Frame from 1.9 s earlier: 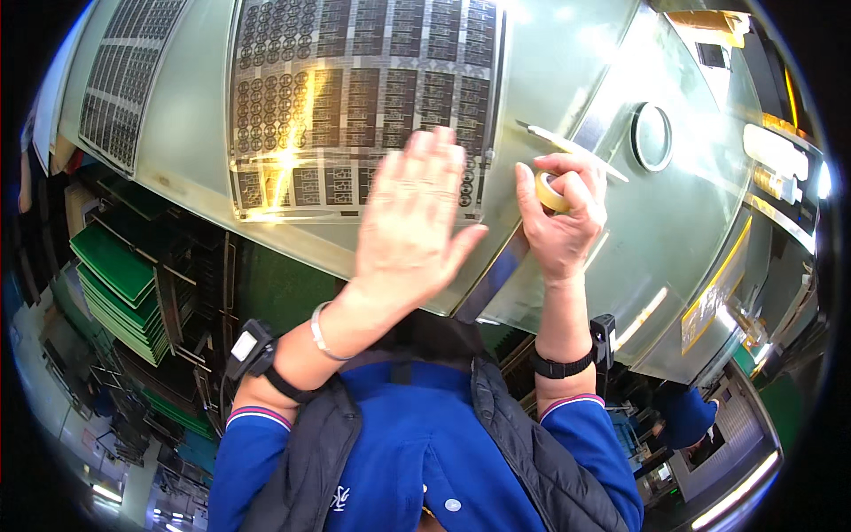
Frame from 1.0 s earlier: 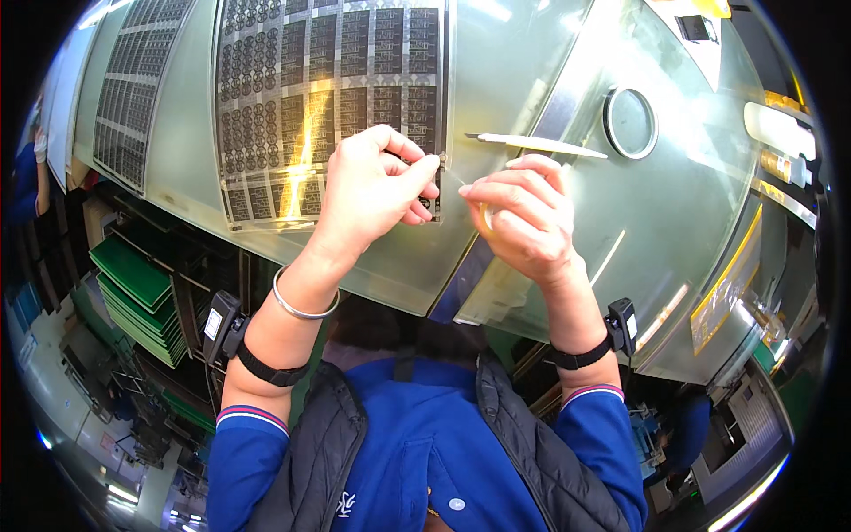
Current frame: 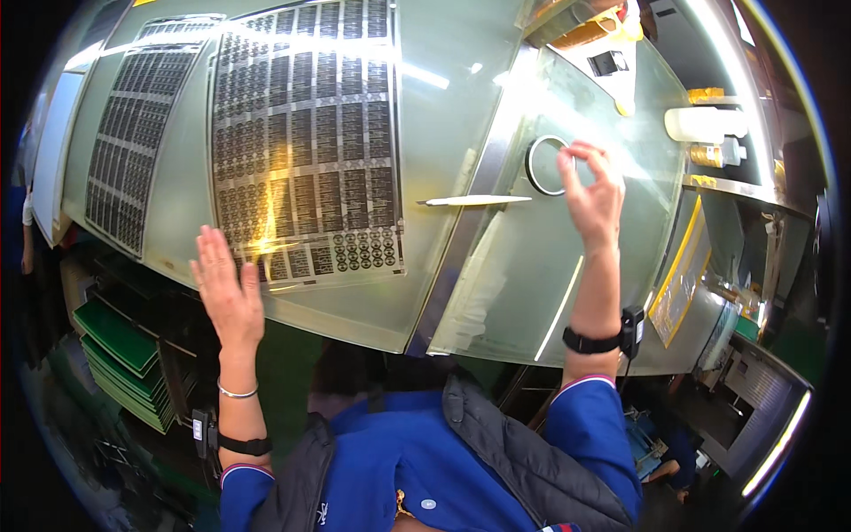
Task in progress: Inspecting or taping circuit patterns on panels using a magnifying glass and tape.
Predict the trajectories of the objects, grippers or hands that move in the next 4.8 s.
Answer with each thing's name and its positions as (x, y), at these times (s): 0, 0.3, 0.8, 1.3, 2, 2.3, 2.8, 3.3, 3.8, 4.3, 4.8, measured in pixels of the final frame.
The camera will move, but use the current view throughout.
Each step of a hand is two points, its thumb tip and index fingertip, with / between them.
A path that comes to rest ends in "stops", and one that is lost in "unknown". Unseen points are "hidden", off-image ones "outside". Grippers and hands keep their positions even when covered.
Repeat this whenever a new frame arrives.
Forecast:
black tape roll: (549, 165) (563, 172) (394, 314) (354, 346) (355, 324) (346, 330) (350, 326) (341, 324) (470, 290) (456, 281) (459, 274)
left hand: (252, 262)/(216, 228) (402, 282)/(381, 226) (367, 321)/(366, 289) (337, 324)/(339, 294) (331, 350)/(315, 325) (326, 340)/(322, 323) (332, 339)/(321, 334) (325, 333)/(322, 321) (238, 303)/(240, 304) (249, 287)/(243, 288) (239, 288)/(233, 287)
right hand: (562, 161)/(570, 146) (565, 204)/(567, 196) (456, 326)/(440, 318) (411, 339)/(374, 317) (348, 347)/(344, 319) (342, 360)/(339, 334) (342, 358)/(343, 336) (341, 356)/(338, 334) (475, 283)/(498, 296) (459, 269)/(472, 286) (448, 271)/(460, 277)

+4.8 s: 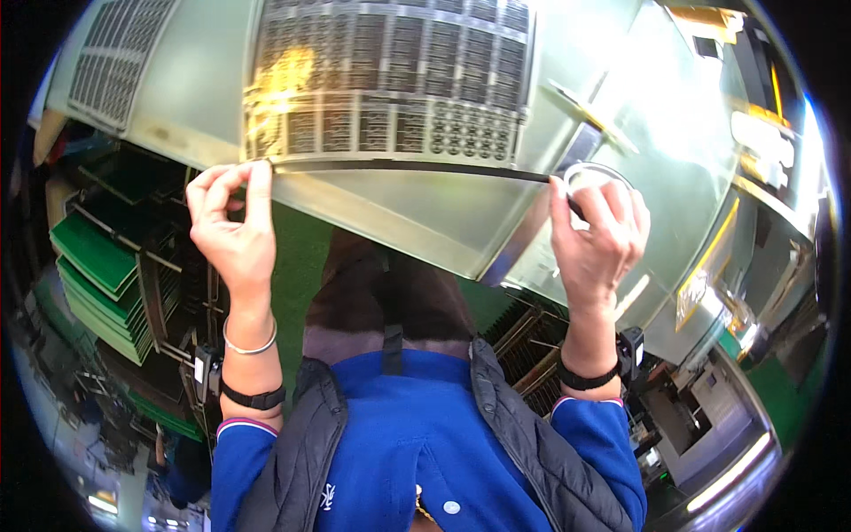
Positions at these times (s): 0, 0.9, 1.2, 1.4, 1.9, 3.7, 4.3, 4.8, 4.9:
black tape roll: (597, 193) (600, 198) (601, 198) (602, 200) (571, 216) (510, 132) (511, 135) (491, 114) (478, 115)
white pen-shaped craft knife: (593, 117) (593, 117) (593, 117) (593, 117) (593, 117) (513, 217) (515, 218) (568, 155) (591, 150)
left hand: (263, 168)/(254, 167) (271, 165)/(243, 154) (311, 197)/(278, 149) (369, 209)/(312, 150) (504, 230)/(512, 158) (485, 143)/(472, 146) (484, 151)/(476, 153) (462, 134)/(470, 121) (442, 129)/(454, 106)
right hand: (559, 189)/(574, 199) (559, 193)/(569, 202) (558, 188)/(568, 207) (561, 190)/(571, 206) (538, 220)/(563, 225) (514, 240)/(521, 220) (516, 239)/(523, 217) (506, 170)/(580, 145) (541, 159)/(596, 141)

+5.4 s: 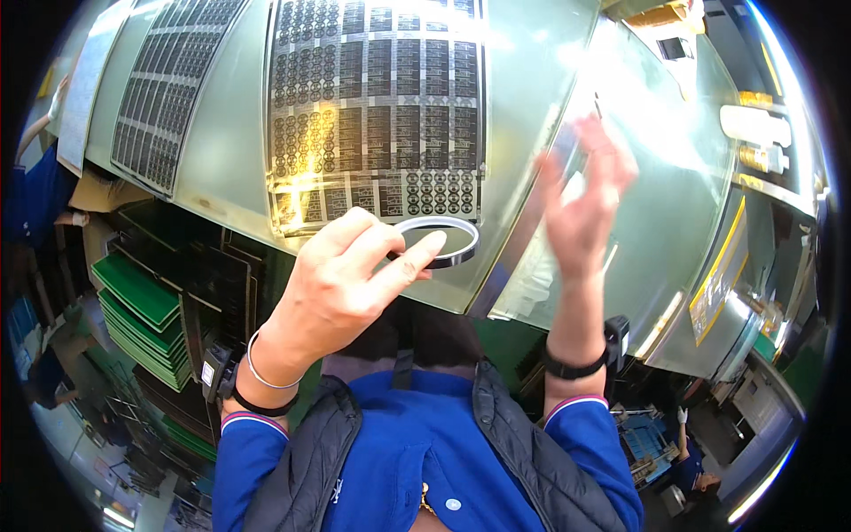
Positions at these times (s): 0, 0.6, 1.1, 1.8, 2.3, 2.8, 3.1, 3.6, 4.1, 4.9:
black tape roll: (433, 242) (426, 234) (430, 248) (565, 187) (564, 180) (560, 186) (564, 189) (562, 186) (553, 188) (548, 169)
left hand: (410, 268)/(436, 232) (379, 247)/(359, 193) (392, 244)/(395, 224) (285, 202)/(280, 203) (291, 187)/(284, 187) (280, 187)/(272, 189) (283, 187)/(276, 187) (283, 186)/(276, 186) (266, 189)/(246, 176) (453, 218)/(465, 165)
right hand: (538, 168)/(559, 141) (470, 259)/(452, 253) (478, 272)/(464, 268) (546, 192)/(564, 206) (534, 183)/(548, 200) (519, 187)/(535, 207) (522, 190)/(536, 206) (521, 188)/(534, 210) (514, 205)/(512, 192) (484, 185)/(490, 182)

